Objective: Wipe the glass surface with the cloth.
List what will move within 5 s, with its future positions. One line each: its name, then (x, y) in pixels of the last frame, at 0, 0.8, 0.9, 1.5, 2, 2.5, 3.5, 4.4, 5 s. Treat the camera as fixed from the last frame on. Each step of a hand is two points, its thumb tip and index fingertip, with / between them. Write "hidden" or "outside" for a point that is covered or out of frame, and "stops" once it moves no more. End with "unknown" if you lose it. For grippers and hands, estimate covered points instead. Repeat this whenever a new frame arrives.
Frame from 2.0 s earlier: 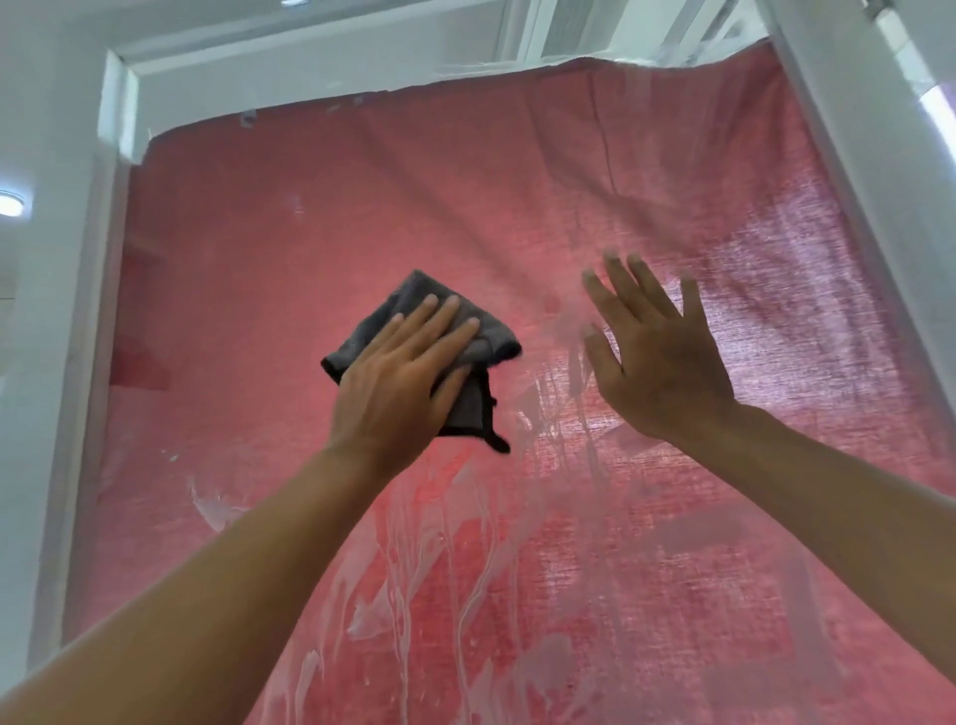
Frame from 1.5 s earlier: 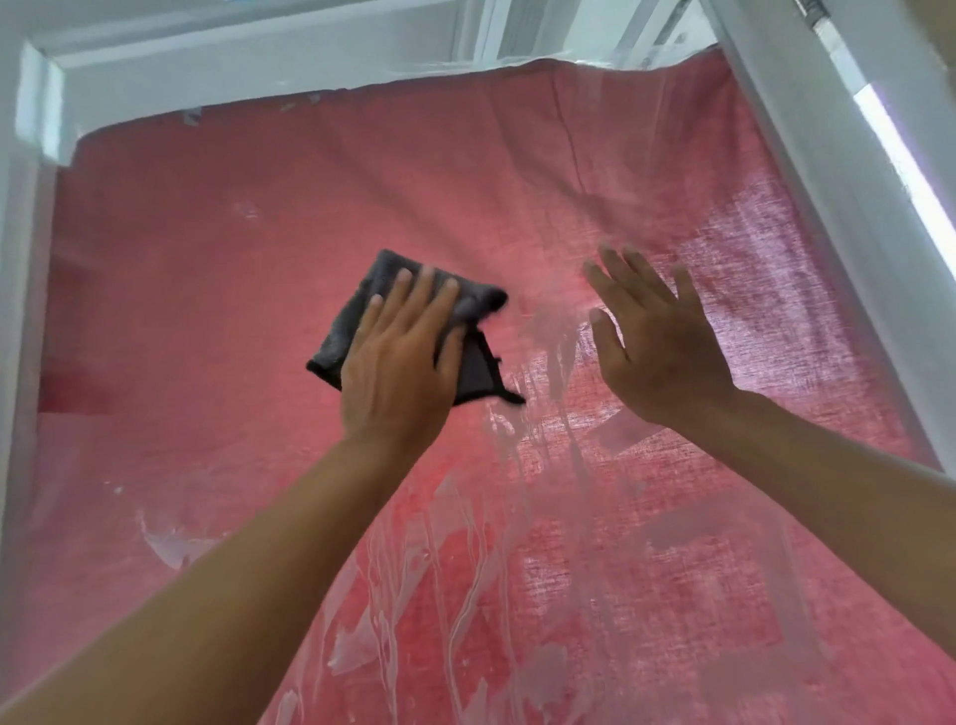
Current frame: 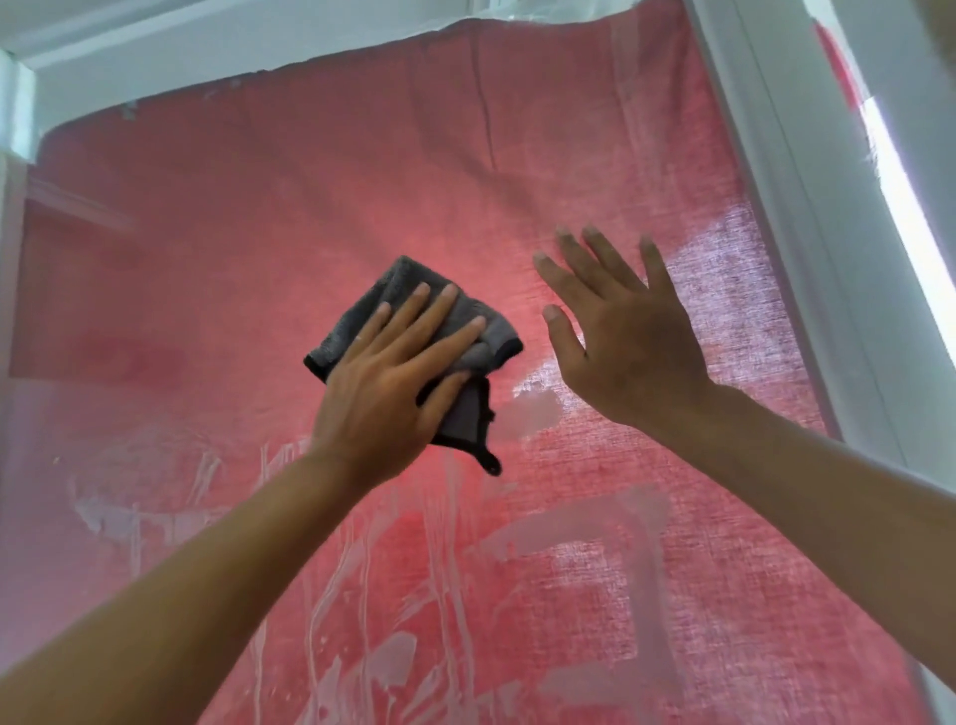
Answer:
dark gray cleaning cloth: (420, 354) (468, 332) (487, 355) (491, 367) (576, 344) (534, 430) (563, 484) (520, 522) (473, 388)
left hand: (459, 364)/(469, 317) (521, 332)/(515, 279) (540, 362)/(529, 292) (401, 374)/(405, 325) (382, 391)/(376, 329) (391, 402)/(380, 334) (396, 436)/(381, 368) (350, 483)/(339, 410) (326, 482)/(315, 413)
right hand: (554, 308)/(545, 253) (609, 300)/(594, 253) (609, 298)/(588, 254) (429, 389)/(459, 322) (524, 345)/(556, 297) (492, 444)/(488, 398) (517, 509)/(511, 462) (477, 539)/(476, 496) (419, 383)/(439, 338)

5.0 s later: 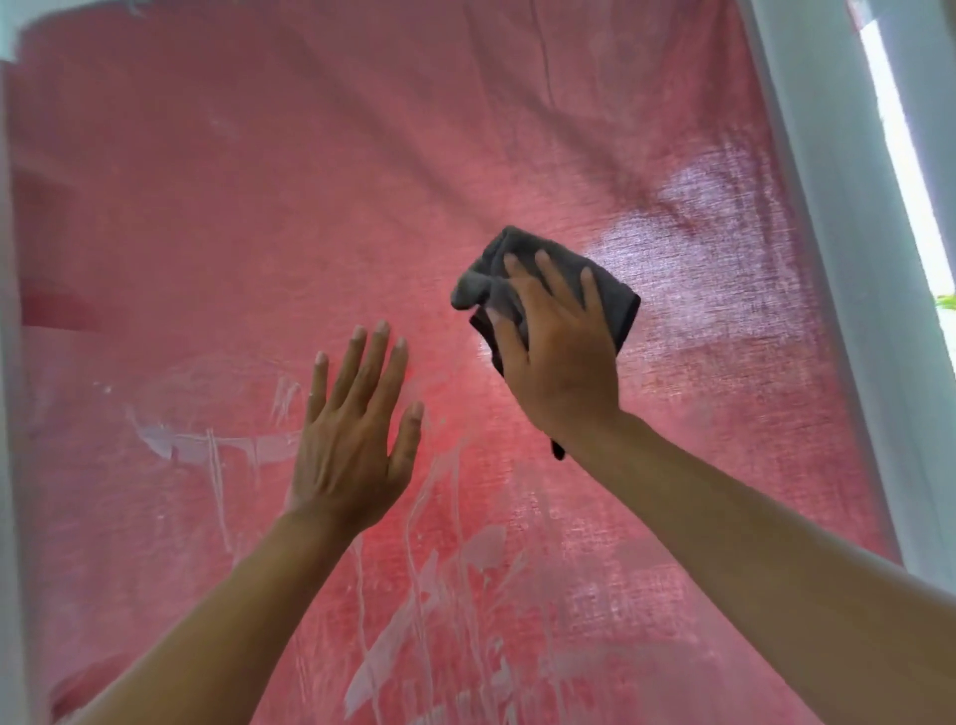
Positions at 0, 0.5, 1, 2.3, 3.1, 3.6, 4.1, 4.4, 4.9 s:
dark gray cleaning cloth: (548, 311) (522, 292) (463, 352) (515, 347) (529, 390) (522, 390) (415, 426) (415, 373) (383, 396)
left hand: (410, 400)/(393, 337) (364, 388)/(345, 325) (329, 396)/(317, 332) (327, 400)/(318, 336) (329, 400)/(318, 336) (329, 401)/(318, 337) (287, 411)/(279, 347) (245, 435)/(227, 368) (243, 436)/(228, 369)
right hand: (501, 306)/(513, 266) (472, 280)/(491, 242) (415, 362)/(425, 321) (469, 359)/(475, 325) (481, 386)/(483, 341) (464, 385)/(468, 335) (360, 437)/(353, 390) (352, 363)/(356, 317) (323, 399)/(324, 352)

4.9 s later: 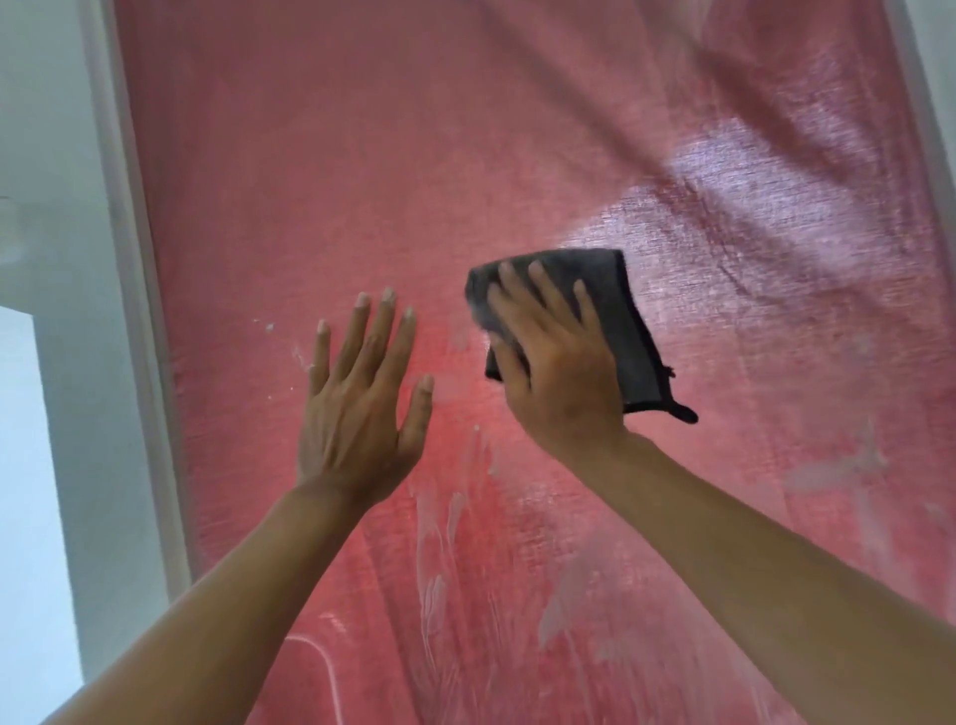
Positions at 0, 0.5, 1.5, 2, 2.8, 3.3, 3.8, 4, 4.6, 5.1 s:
dark gray cleaning cloth: (566, 330) (533, 320) (508, 367) (462, 363) (368, 356) (357, 355) (315, 407) (321, 348) (417, 365) (405, 475)
left hand: (419, 374)/(399, 305) (414, 376)/(399, 311) (358, 389)/(320, 329) (336, 402)/(310, 339) (264, 398)/(220, 340) (251, 411)/(223, 346) (170, 382)/(151, 324) (188, 372)/(173, 312) (264, 395)/(257, 331) (283, 407)/(278, 344)
right hand: (502, 335)/(497, 288) (478, 338)/(464, 295) (466, 394)/(438, 362) (417, 383)/(395, 352) (317, 379)/(293, 346) (313, 386)/(281, 353) (255, 437)/(225, 408) (269, 366)/(244, 333) (348, 388)/(333, 348) (352, 515)/(325, 479)

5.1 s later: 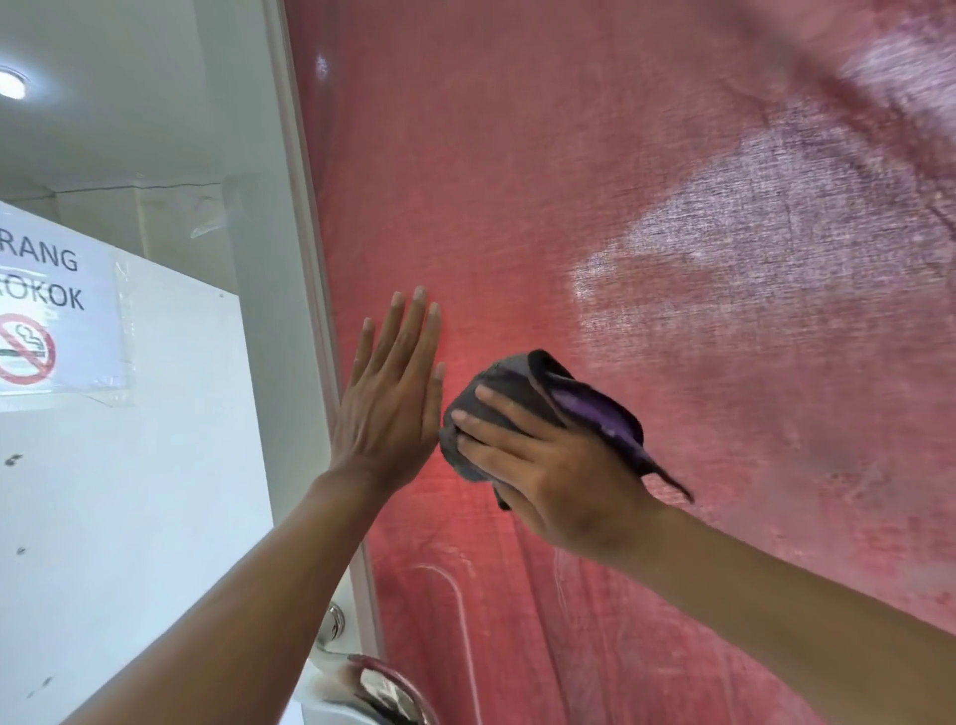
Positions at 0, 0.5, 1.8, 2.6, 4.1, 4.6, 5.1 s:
dark gray cleaning cloth: (541, 429) (545, 456) (653, 367) (632, 378) outside outside outside
left hand: (429, 360)/(424, 301) (431, 361)/(426, 303) (468, 397)/(441, 332) (471, 398)/(445, 334) (793, 235)/(768, 167) (786, 239)/(764, 169) (803, 200)/(780, 125)
right hand: (491, 463)/(467, 427) (498, 478)/(479, 448) (578, 355)/(571, 311) (578, 383)/(561, 348) outside outside/(948, 61) (903, 151)/(868, 106)

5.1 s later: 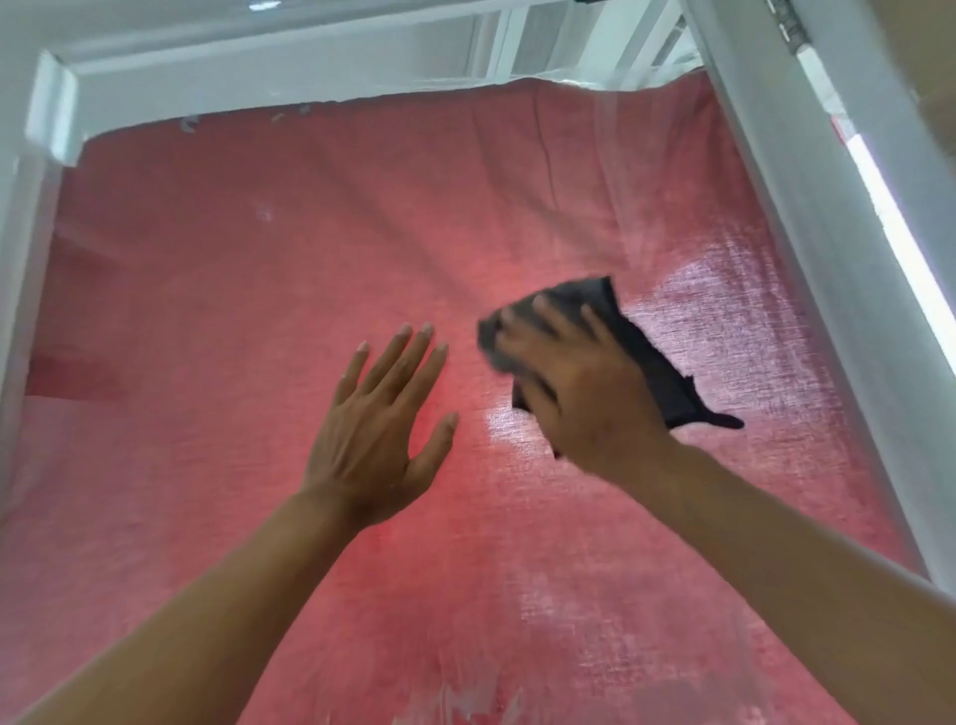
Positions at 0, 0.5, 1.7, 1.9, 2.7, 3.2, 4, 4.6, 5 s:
dark gray cleaning cloth: (584, 362) (660, 370) (806, 408) (780, 337) (801, 375) (700, 305) (663, 229) (614, 258) (505, 348)
left hand: (448, 411)/(436, 344) (490, 340)/(463, 279) (491, 342)/(462, 282) (498, 342)/(467, 282) (620, 343)/(591, 283) (598, 333)/(576, 277) (509, 285)/(486, 232) (480, 282)/(461, 226) (390, 376)/(382, 318)
right hand: (530, 373)/(503, 334) (605, 371)/(579, 330) (736, 374)/(725, 325) (718, 308)/(713, 260) (740, 350)/(738, 298) (650, 304)/(628, 266) (608, 230)/(593, 192) (561, 251)/(547, 211) (466, 362)/(443, 326)

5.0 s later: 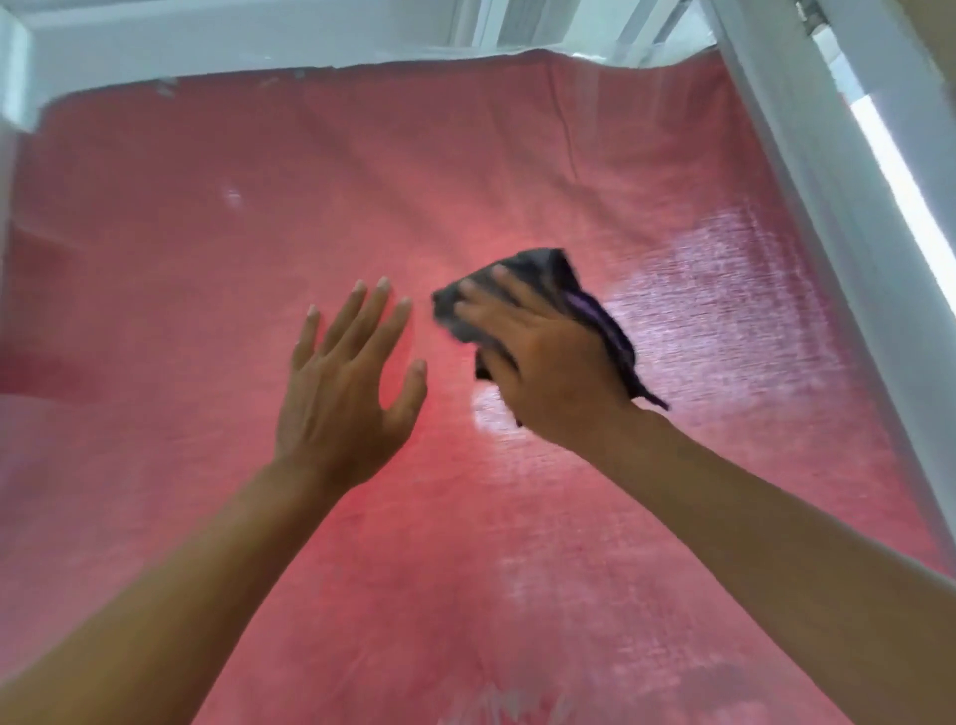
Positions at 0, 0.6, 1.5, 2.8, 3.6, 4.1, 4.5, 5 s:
dark gray cleaning cloth: (535, 332) (426, 389) (181, 504) (88, 635) (208, 656) outside (301, 724) outside
left hand: (415, 363)/(400, 302) (284, 433)/(277, 370) (10, 511)/(31, 444) outside (53, 631)/(58, 548) (107, 674)/(92, 584) (152, 715)/(140, 624) outside
right hand: (494, 348)/(467, 309) (360, 391)/(348, 347) (106, 543)/(105, 517) (13, 675)/outside (136, 706)/(114, 653) outside outside/(219, 704) outside

